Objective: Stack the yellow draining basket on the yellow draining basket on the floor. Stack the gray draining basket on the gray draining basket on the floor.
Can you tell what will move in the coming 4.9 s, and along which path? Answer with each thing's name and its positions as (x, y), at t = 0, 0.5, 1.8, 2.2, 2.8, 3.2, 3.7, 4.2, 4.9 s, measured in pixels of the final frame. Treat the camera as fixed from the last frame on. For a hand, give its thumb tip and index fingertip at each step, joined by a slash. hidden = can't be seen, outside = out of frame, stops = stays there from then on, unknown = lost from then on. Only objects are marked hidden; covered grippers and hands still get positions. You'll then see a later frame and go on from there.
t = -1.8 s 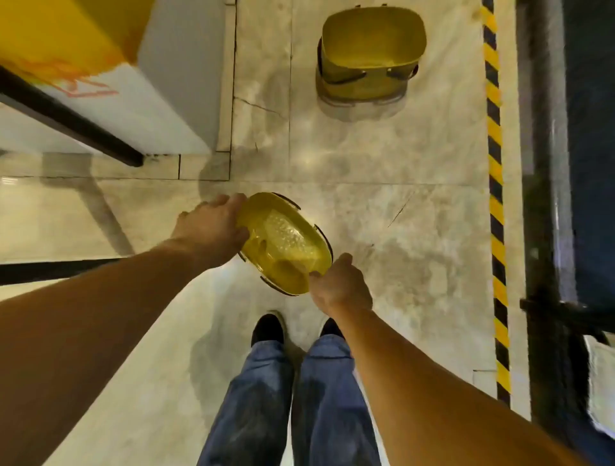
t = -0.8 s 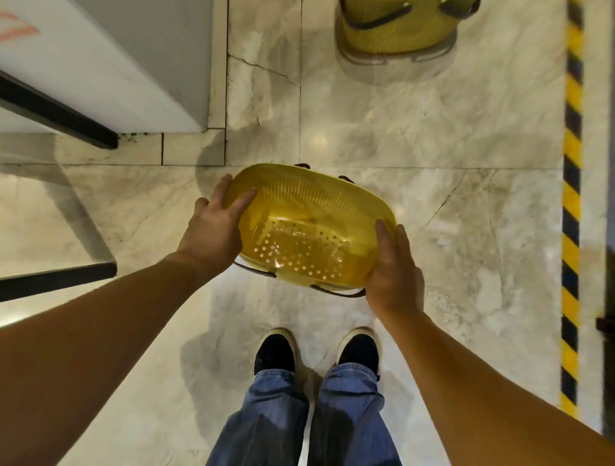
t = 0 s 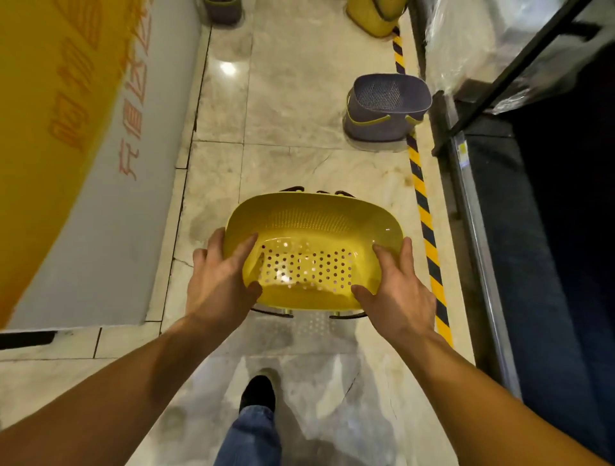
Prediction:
yellow draining basket: (313, 252) (318, 207) (355, 219) stops
gray draining basket: (386, 108) (386, 108) (386, 108) (386, 108) (386, 108) (386, 108) (386, 108) (389, 101) (396, 90)
left hand: (256, 284)/(254, 230) (281, 233)/(271, 203) (354, 72)/(339, 39) outside outside outside (414, 25)/(402, 8) (373, 100)/(368, 78) (365, 69)/(380, 52)
right hand: (353, 283)/(376, 243) (350, 226)/(360, 196) (444, 106)/(448, 106) outside unknown

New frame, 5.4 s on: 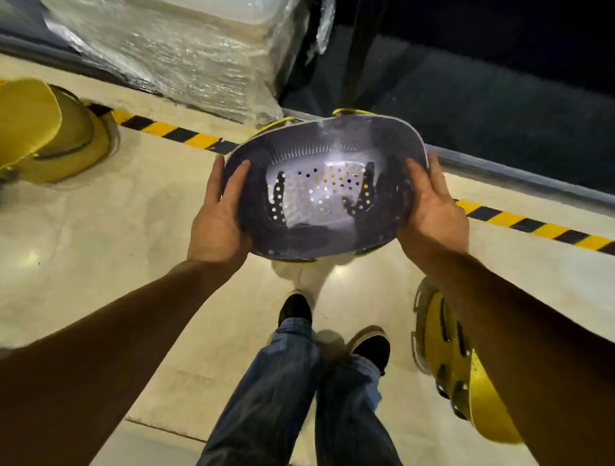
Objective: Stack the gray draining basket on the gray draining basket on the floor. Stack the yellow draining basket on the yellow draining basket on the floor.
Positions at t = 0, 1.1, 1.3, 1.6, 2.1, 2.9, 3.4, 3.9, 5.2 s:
gray draining basket: (324, 187) (576, 424) (556, 408) (544, 398) (561, 411) hidden hidden hidden hidden
left hand: (249, 224)/(245, 163) (550, 332)/(610, 347) (526, 322)/(582, 335) (496, 353)/(554, 335) (524, 378)/(571, 348) unknown
right hand: (388, 205)/(410, 159) outside (525, 465)/outside (522, 441)/(556, 458) (543, 457)/(576, 464) unknown

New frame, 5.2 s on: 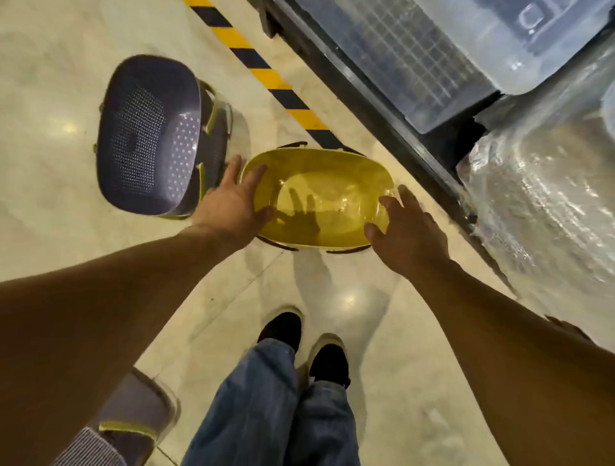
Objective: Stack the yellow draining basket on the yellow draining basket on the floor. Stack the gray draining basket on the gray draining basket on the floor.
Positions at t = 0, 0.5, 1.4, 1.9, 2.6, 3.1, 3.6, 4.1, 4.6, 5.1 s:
yellow draining basket: (318, 199) (316, 198) (336, 222) (495, 395) outside outside outside stops
left hand: (271, 206)/(261, 159) (267, 222)/(261, 174) (286, 251)/(291, 189) (434, 418)/(481, 356) outside outside outside outside outside outside
right hand: (366, 221)/(383, 197) (369, 229)/(376, 201) (387, 272)/(407, 235) outside outside outside outside outside outside outside/(193, 412)

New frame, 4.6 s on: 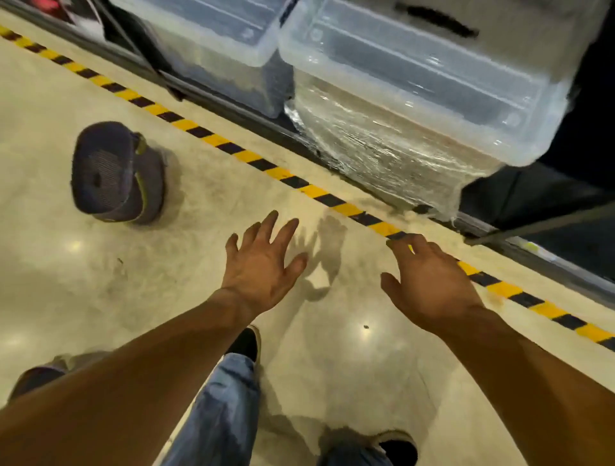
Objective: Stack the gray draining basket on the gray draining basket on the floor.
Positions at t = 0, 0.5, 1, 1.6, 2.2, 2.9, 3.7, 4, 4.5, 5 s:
gray draining basket: (35, 381) (35, 381) (35, 381) (35, 381) (83, 403) outside hidden hidden hidden hidden
left hand: (302, 254)/(291, 220) (37, 309)/(20, 294) outside (17, 427)/(12, 454) (108, 405)/(90, 447) unknown
right hand: (381, 271)/(390, 237) (109, 258)/(107, 229) outside outside (46, 386)/(24, 399) unknown

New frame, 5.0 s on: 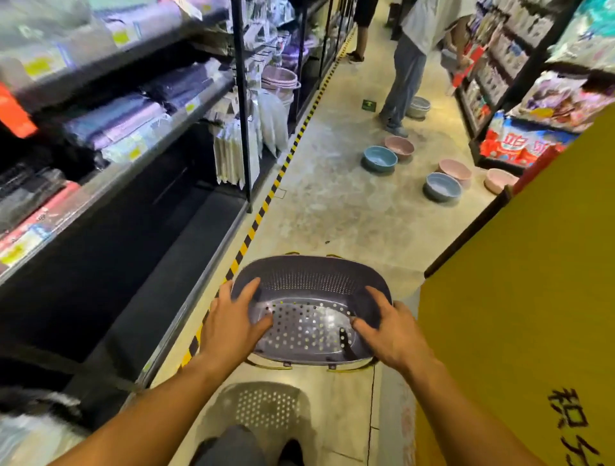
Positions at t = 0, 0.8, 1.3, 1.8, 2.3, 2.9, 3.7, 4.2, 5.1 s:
gray draining basket: (311, 310) (292, 253) (289, 270) (291, 271) (291, 272) (292, 290) stops
left hand: (270, 314)/(253, 276) (274, 269)/(259, 248) (274, 281)/(258, 258) (279, 285)/(263, 264) (279, 287)/(263, 274) (223, 278)/(182, 263) unknown
right hand: (351, 316)/(367, 282) (316, 250)/(320, 241) (310, 272)/(314, 259) (309, 274)/(313, 260) (310, 277)/(311, 263) (252, 247)/(234, 226) outside unknown

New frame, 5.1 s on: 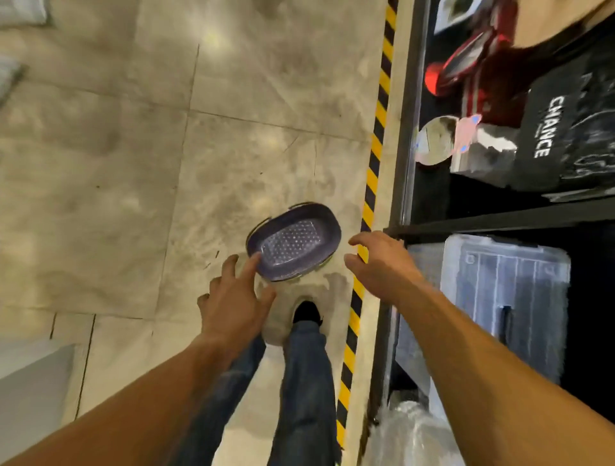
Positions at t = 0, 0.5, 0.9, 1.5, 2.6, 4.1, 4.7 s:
gray draining basket: (294, 242) (293, 240) (291, 238) (366, 158) hidden hidden outside
left hand: (270, 279)/(255, 249) (278, 264)/(260, 246) (279, 265)/(258, 240) (300, 208)/(268, 96) unknown
right hand: (345, 250)/(348, 237) (328, 236)/(330, 221) (318, 239)/(321, 219) (425, 220)/(483, 144) unknown

